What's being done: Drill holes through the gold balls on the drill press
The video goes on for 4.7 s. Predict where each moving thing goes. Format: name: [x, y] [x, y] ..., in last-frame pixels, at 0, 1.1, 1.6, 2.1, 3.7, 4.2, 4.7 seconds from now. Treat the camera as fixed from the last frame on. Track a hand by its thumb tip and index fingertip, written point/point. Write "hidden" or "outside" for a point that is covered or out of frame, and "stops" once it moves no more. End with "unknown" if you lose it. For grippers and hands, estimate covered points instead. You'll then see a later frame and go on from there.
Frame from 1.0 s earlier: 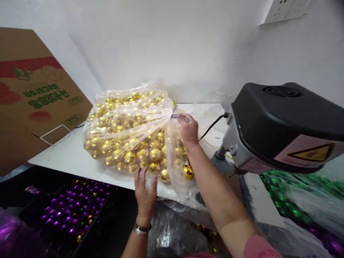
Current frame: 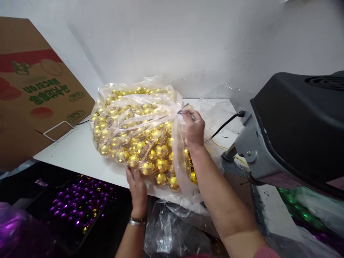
clear plastic bag of gold balls: [144, 136] [140, 128] stops
gold ball: hidden hidden [186, 168] [191, 169] [227, 178] [231, 182] [232, 181]

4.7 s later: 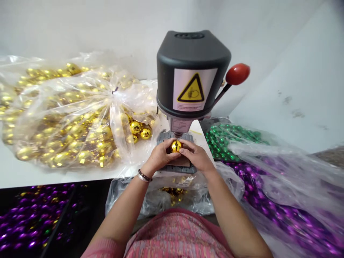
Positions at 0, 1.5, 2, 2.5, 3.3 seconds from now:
drill press lever with red knob: [238, 74] hidden [237, 79] [242, 121] [232, 145]

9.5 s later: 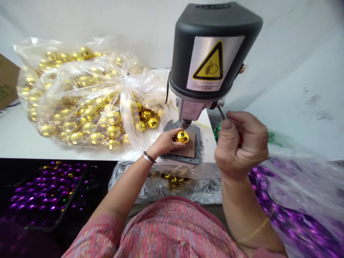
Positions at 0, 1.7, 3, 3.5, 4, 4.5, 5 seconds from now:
drill press lever with red knob: [239, 137] [257, 105] hidden [265, 111] [243, 136] [235, 138] [269, 85]
gold ball: hidden [155, 124] [182, 136] [183, 138] [182, 138] [182, 138] [181, 140]
left hand: [185, 145]/[184, 132] [155, 129]/[156, 119] [184, 143]/[181, 130] [183, 144]/[181, 130] [185, 145]/[183, 131] [184, 144]/[183, 133] [182, 150]/[182, 135]
right hand: [221, 125]/[225, 112] [253, 85]/[240, 75] unknown

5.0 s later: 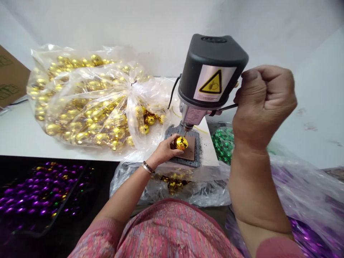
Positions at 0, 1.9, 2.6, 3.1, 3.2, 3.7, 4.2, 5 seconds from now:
drill press lever with red knob: [255, 99] [259, 71] [256, 64] [257, 64] [258, 66] [246, 124] [237, 139] [255, 104]
gold ball: hidden [172, 139] [179, 138] [183, 140] stops
left hand: [182, 152]/[182, 138] [172, 137]/[173, 132] [182, 142]/[180, 134] [185, 147]/[183, 134] [185, 147]/[183, 134] [185, 148]/[185, 137] stops
right hand: [252, 69]/[242, 76] [249, 48]/[240, 66] [246, 41]/[250, 61] [246, 41]/[251, 62] [250, 40]/[250, 62] [234, 114]/[240, 95] [221, 128]/[230, 113] [249, 88]/[241, 80]

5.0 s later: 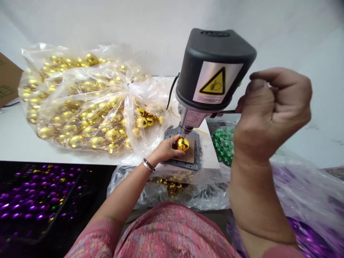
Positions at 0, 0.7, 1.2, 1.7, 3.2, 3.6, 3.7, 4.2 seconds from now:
drill press lever with red knob: [263, 106] [257, 113] [259, 114] [257, 115] [263, 60] [264, 63] [269, 67] [249, 139]
gold ball: [183, 145] [166, 182] hidden hidden hidden hidden hidden hidden
gold ball: hidden hidden [141, 118] [157, 135] [179, 141] [183, 143] stops
left hand: [184, 153]/[184, 140] [164, 162]/[167, 148] [145, 119]/[142, 116] [160, 140]/[160, 129] [182, 149]/[180, 136] [183, 150]/[183, 136] [183, 151]/[184, 136] [183, 151]/[185, 141]
right hand: [257, 88]/[247, 80] [258, 88]/[247, 80] [252, 95]/[241, 84] [250, 98]/[241, 89] [257, 36]/[260, 61] [258, 38]/[258, 59] [263, 41]/[254, 60] [229, 127]/[229, 111]

